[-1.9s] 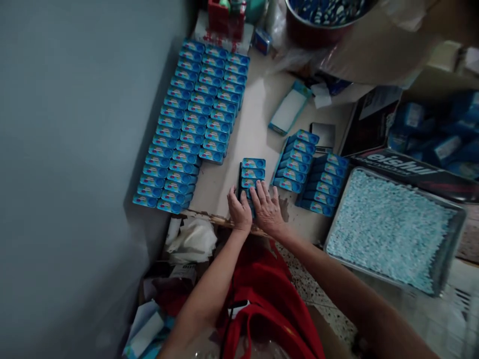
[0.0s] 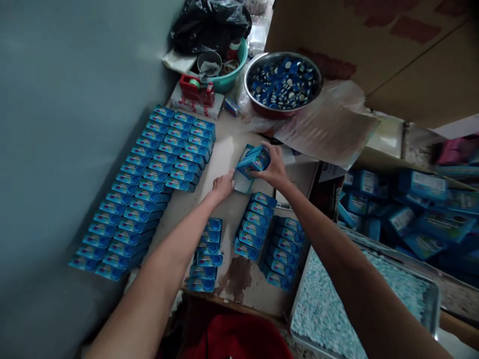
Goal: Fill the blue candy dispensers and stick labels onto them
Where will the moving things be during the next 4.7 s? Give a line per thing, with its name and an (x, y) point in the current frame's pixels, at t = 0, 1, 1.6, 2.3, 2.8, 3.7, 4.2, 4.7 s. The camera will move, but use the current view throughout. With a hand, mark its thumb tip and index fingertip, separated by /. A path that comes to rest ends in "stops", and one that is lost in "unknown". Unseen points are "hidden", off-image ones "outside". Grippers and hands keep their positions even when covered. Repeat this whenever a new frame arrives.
display tray filled with blue dispensers: (206, 256) (206, 256) (206, 256) (206, 256) (206, 256) (206, 256) (210, 261) (202, 268)
bunch of blue candy dispensers: (203, 273) (203, 273) (203, 273) (203, 273) (203, 273) (203, 273) (207, 276) (215, 282)
bunch of blue candy dispensers: (183, 175) (183, 175) (184, 178) (237, 188) (245, 180) stops
left hand: (232, 182)/(233, 171) (190, 182)/(192, 174) (173, 183)/(179, 174) (237, 194)/(234, 183) (242, 176)/(236, 168) (210, 278)/(186, 272) (193, 282)/(206, 273) (199, 249)/(190, 241)
right hand: (249, 172)/(261, 144) (212, 178)/(213, 156) (179, 187)/(180, 162) (238, 196)/(239, 174) (235, 190)/(245, 165) (200, 222)/(201, 212) (194, 224)/(207, 224) (224, 281)/(225, 275)

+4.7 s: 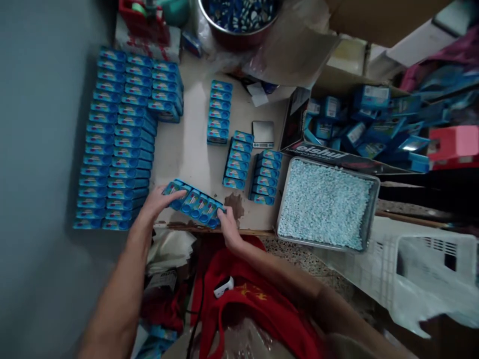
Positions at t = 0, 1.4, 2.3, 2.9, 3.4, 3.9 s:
display tray filled with blue dispensers: (238, 161) (215, 158) (206, 158) stops
display tray filled with blue dispensers: (266, 177) (266, 177) (268, 163) (274, 197) stops
teal cardboard display tray: (219, 113) (219, 113) (219, 113) (219, 113) (220, 118) (238, 146)
bunch of blue candy dispensers: (221, 97) (221, 97) (221, 97) (221, 97) (233, 110) (232, 134)
bunch of blue candy dispensers: (218, 127) (218, 127) (218, 127) (218, 127) (207, 124) (243, 158)
left hand: (188, 189)/(179, 186) (207, 148)/(199, 146) (255, 155)/(244, 152) (253, 155)/(242, 154) unknown
right hand: (216, 209)/(217, 207) (229, 174)/(230, 175) (277, 170)/(284, 171) (273, 160)/(274, 166) (238, 97)/(238, 97) (248, 166)/(254, 160)

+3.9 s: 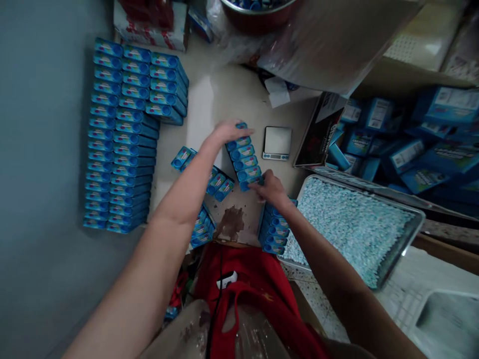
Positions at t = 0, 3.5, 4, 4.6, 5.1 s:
teal cardboard display tray: hidden (175, 309) (159, 345) outside outside
teal cardboard display tray: hidden hidden (179, 279) (176, 288) (181, 308)
left hand: (251, 130)/(244, 129) (172, 317)/(170, 313) (164, 336)/(167, 335) (158, 356)/(161, 355) outside

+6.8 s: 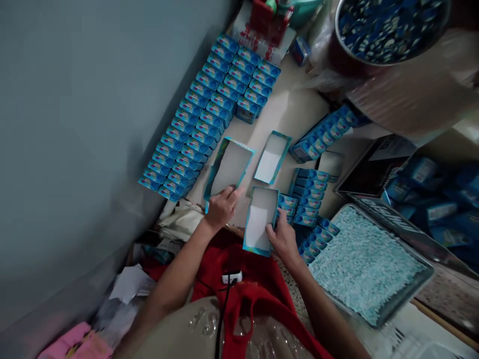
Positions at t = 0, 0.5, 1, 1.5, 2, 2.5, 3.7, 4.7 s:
teal cardboard display tray: (272, 158) (272, 158) (272, 158) (272, 158) (272, 158) (268, 167) (272, 161) (272, 161)
teal cardboard display tray: (226, 177) (194, 233) (219, 204) (216, 206) (208, 192) (211, 197) stops
teal cardboard display tray: (261, 220) (246, 217) stops
bunch of blue candy dispensers: (252, 101) (252, 101) (252, 101) (246, 106) (260, 105) (275, 144) (281, 145) (281, 145)
bunch of blue candy dispensers: (177, 183) (177, 183) (177, 183) (177, 183) (177, 183) (177, 183) (183, 189) (233, 194)
left hand: (232, 199)/(241, 194) (204, 250)/(213, 244) (224, 219)/(232, 212) (203, 209)/(203, 198) (218, 195)/(214, 187) (256, 168)/(260, 166) (175, 184)/(177, 179) (181, 185)/(183, 179)
right hand: (267, 224)/(274, 209) (234, 192)/(239, 181) (240, 125)/(249, 112) (238, 118)/(245, 93) (257, 111)/(266, 77) (273, 151)/(279, 127) (174, 207)/(184, 185) (225, 206)/(232, 184)

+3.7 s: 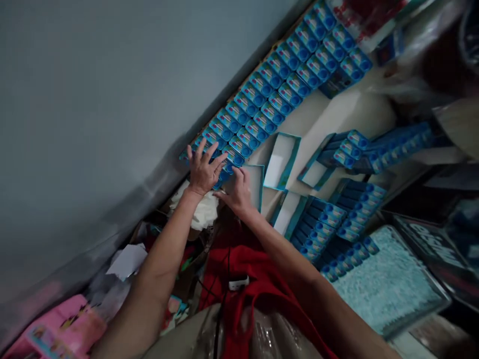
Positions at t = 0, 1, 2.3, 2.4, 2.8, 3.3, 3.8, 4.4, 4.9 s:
bunch of blue candy dispensers: (227, 172) (302, 190) (326, 168) stops
bunch of blue candy dispensers: (243, 145) (243, 145) (243, 145) (243, 145) (238, 152) (242, 151) (292, 145) (298, 141) (298, 141)
left hand: (223, 164)/(223, 159) (244, 166)/(241, 161) (280, 157)/(277, 149) (249, 150)/(251, 140) (237, 149)/(242, 136) (227, 147)/(227, 132) (269, 165)/(266, 155) (257, 133)/(260, 124) (255, 119)/(261, 113)
right hand: (213, 190)/(229, 167) (287, 200)/(304, 177) (292, 179)/(309, 154) (264, 174)/(279, 149) (237, 154)/(248, 135) (233, 158)/(242, 131) (287, 160)/(302, 126) (261, 138)/(276, 111) (250, 127)/(260, 102)

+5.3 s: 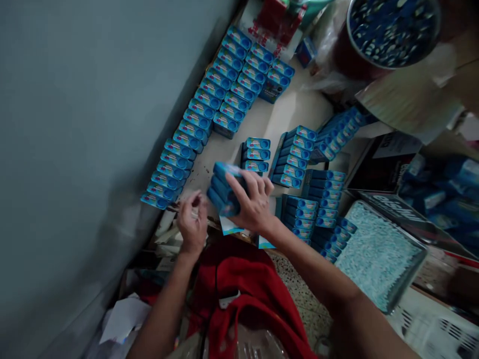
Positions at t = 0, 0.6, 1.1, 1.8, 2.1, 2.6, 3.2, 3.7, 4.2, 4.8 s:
teal cardboard display tray: (231, 222) (219, 201) (214, 198) (215, 185) (215, 185) (213, 191) (214, 189) (214, 189) (214, 189) (221, 190)
bunch of blue candy dispensers: (227, 189) (255, 190) (252, 182) (250, 186) stops
bunch of blue candy dispensers: (231, 114) (231, 114) (231, 114) (231, 114) (225, 115) (216, 171) stops
bunch of blue candy dispensers: (248, 83) (248, 83) (248, 83) (248, 83) (248, 83) (248, 83) (248, 83) (241, 91) (215, 222) (220, 199)
left hand: (207, 202)/(205, 192) (208, 198)/(207, 183) (209, 194)/(200, 181) (200, 203)/(196, 192) (205, 209)/(191, 199) (202, 198)/(202, 186) (194, 217)/(190, 207) (200, 216)/(196, 208) (181, 231)/(186, 221) (211, 212)/(212, 197)
right hand: (225, 202)/(223, 176) (257, 201)/(249, 185) (248, 197)/(245, 174) (214, 137)/(221, 107) (218, 127)/(222, 96) (218, 184)/(213, 154) (230, 94)/(250, 70) (229, 99)/(240, 71) (216, 240)/(208, 202) (217, 214)/(209, 199)

